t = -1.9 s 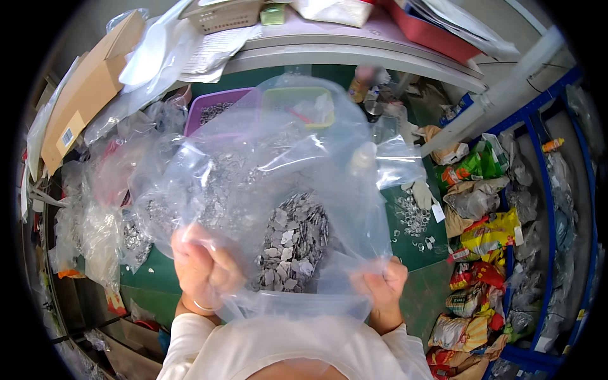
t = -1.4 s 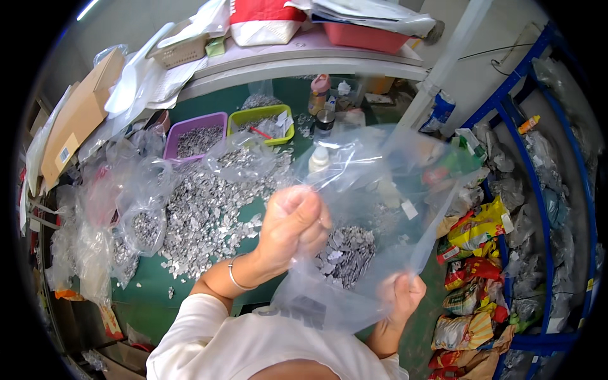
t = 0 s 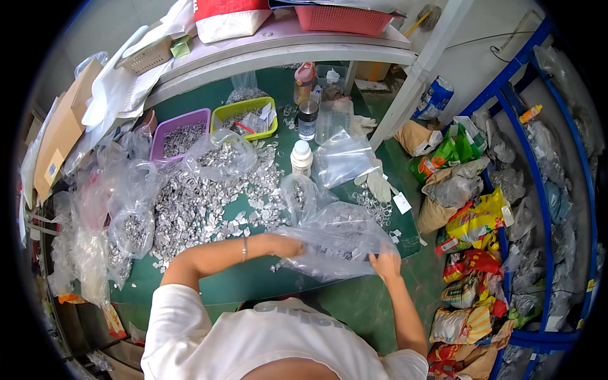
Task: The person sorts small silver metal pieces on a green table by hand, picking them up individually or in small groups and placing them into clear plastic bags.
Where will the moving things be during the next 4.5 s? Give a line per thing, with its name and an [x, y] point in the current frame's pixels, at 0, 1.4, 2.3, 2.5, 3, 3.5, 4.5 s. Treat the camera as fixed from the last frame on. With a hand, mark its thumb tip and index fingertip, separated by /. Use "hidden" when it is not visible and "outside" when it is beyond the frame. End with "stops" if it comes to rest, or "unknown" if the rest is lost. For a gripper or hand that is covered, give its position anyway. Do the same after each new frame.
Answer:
large clear plastic bag of metal pieces: [336, 243] [340, 228] [327, 233] stops
left hand: [303, 253]/[301, 250] [334, 203]/[334, 192] [200, 236]/[180, 222] [198, 241]/[182, 226] [213, 254]/[203, 240] [217, 267]/[214, 256] [215, 278]/[215, 267]
right hand: [371, 255]/[382, 237] [343, 262]/[344, 254] [187, 221]/[185, 210] [191, 230]/[188, 219] [214, 246]/[210, 238] [247, 244]/[242, 237] [230, 251]/[235, 251]

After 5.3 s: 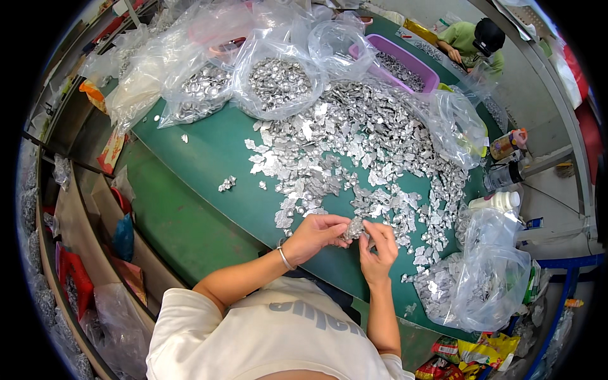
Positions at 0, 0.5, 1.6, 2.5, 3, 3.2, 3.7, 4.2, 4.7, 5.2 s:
rounded silver metal pieces: hidden hidden hidden hidden hidden hidden hidden hidden [365, 231] [319, 213]
left hand: [343, 226]/[352, 222] [342, 222]/[344, 215] [346, 178]/[351, 160] [294, 214]/[306, 197] [325, 217]/[339, 204] [322, 239]/[336, 224] [331, 248]/[351, 237] [314, 152]/[311, 129] [340, 215]/[344, 197] [313, 210]/[323, 202]
right hand: [361, 233]/[364, 223] [367, 239]/[365, 233] [369, 248]/[362, 243] [368, 217]/[369, 210] [350, 227]/[350, 210] [358, 248]/[356, 235] [384, 217]/[385, 207] [383, 225]/[376, 217] [361, 236]/[367, 212] [344, 231]/[343, 212]

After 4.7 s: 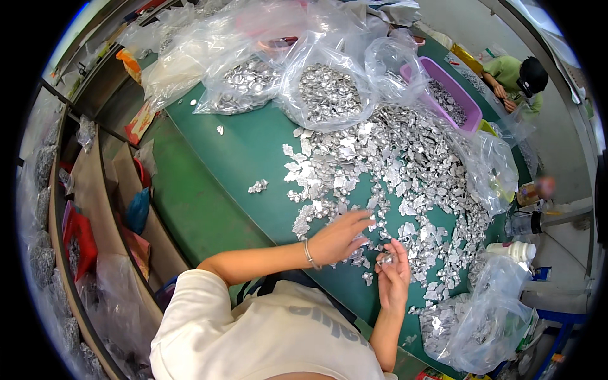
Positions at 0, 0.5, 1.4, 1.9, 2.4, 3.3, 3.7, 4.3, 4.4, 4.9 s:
rounded silver metal pieces: [386, 258] [345, 233] [262, 115] hidden hidden hidden hidden hidden hidden hidden
left hand: [365, 238]/[372, 221] [340, 229]/[351, 222] [264, 123]/[267, 115] [275, 204]/[280, 192] [326, 248]/[334, 241] [284, 198]/[293, 187] [329, 266]/[345, 260] [325, 248]/[339, 244] [324, 241]/[338, 237] [335, 277]/[346, 267]
right hand: [381, 263]/[392, 239] [367, 256]/[369, 237] [357, 269]/[359, 259] [385, 267]/[389, 258] [359, 277]/[367, 263] [372, 251]/[378, 239] [358, 268]/[361, 253] [333, 278]/[342, 257] [335, 282]/[344, 263] [358, 283]/[369, 265]

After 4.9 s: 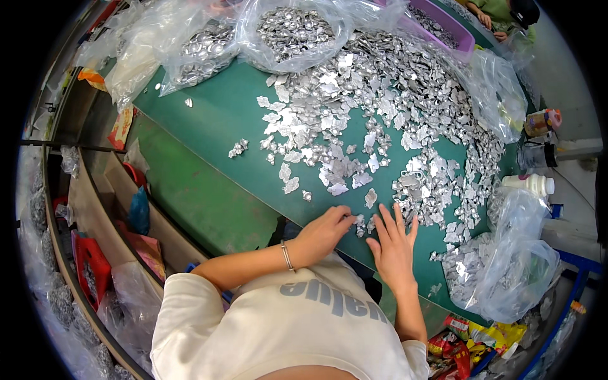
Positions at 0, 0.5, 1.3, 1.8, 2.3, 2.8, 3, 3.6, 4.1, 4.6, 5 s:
left hand: [343, 231]/[354, 218] [350, 150]/[353, 139] [360, 164]/[370, 151] [356, 145]/[363, 142] [346, 221]/[362, 217] [345, 194]/[360, 186] [356, 216]/[372, 202] [396, 221]/[412, 218] [378, 154]/[397, 150] [376, 198]/[394, 192] [371, 209]/[390, 197]
right hand: [370, 234]/[379, 212] [382, 185]/[386, 167] [378, 208]/[383, 189] [373, 209]/[380, 189] [388, 230]/[396, 210] [403, 255]/[415, 242] [404, 261]/[424, 249] [397, 242]/[409, 227] [451, 209]/[459, 197] [397, 228]/[401, 214] [397, 216]/[403, 205]

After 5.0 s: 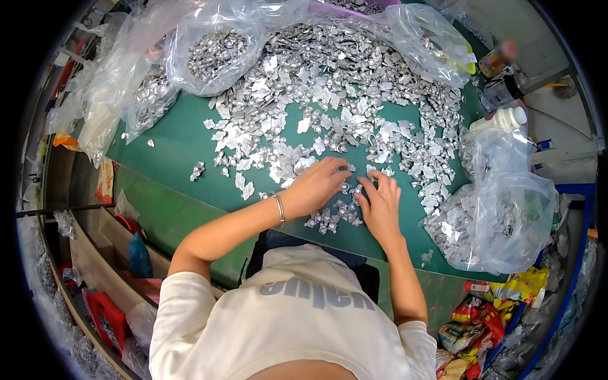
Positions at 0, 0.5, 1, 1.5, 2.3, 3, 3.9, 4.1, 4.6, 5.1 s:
handful of small silver metal pieces: [333, 216] [333, 216] [332, 215] [336, 215] [315, 226] [305, 247] hidden hidden hidden hidden
left hand: [333, 195]/[348, 178] [338, 162]/[340, 146] [327, 190]/[336, 182] [308, 226]/[317, 216] [299, 218]/[334, 242] [307, 239]/[321, 244] [201, 55]/[214, 54] [219, 70]/[225, 62] [234, 42]/[229, 40] [182, 79]/[193, 73]
right hand: [362, 194]/[364, 182] [375, 191]/[376, 185] [350, 205]/[346, 189] [363, 215]/[357, 197] [312, 243]/[303, 218] [333, 236]/[327, 231] [341, 216]/[336, 212] stops

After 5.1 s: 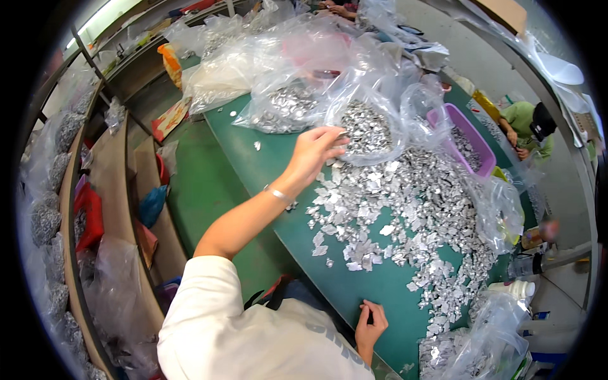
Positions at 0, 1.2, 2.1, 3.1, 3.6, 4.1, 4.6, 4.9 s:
left hand: [334, 130]/[341, 131] [304, 225]/[314, 219] [344, 294]/[359, 281] [341, 259]/[367, 244] [347, 234]/[363, 223] [354, 244]/[368, 239] [369, 263]/[381, 259] [356, 292]/[370, 282]
right hand: [365, 307]/[364, 302] [325, 235]/[328, 216] [373, 274]/[376, 264] [411, 269]/[411, 263] [378, 261]/[384, 247] [401, 269]/[405, 260] [395, 305]/[397, 290] [382, 308]/[396, 293]

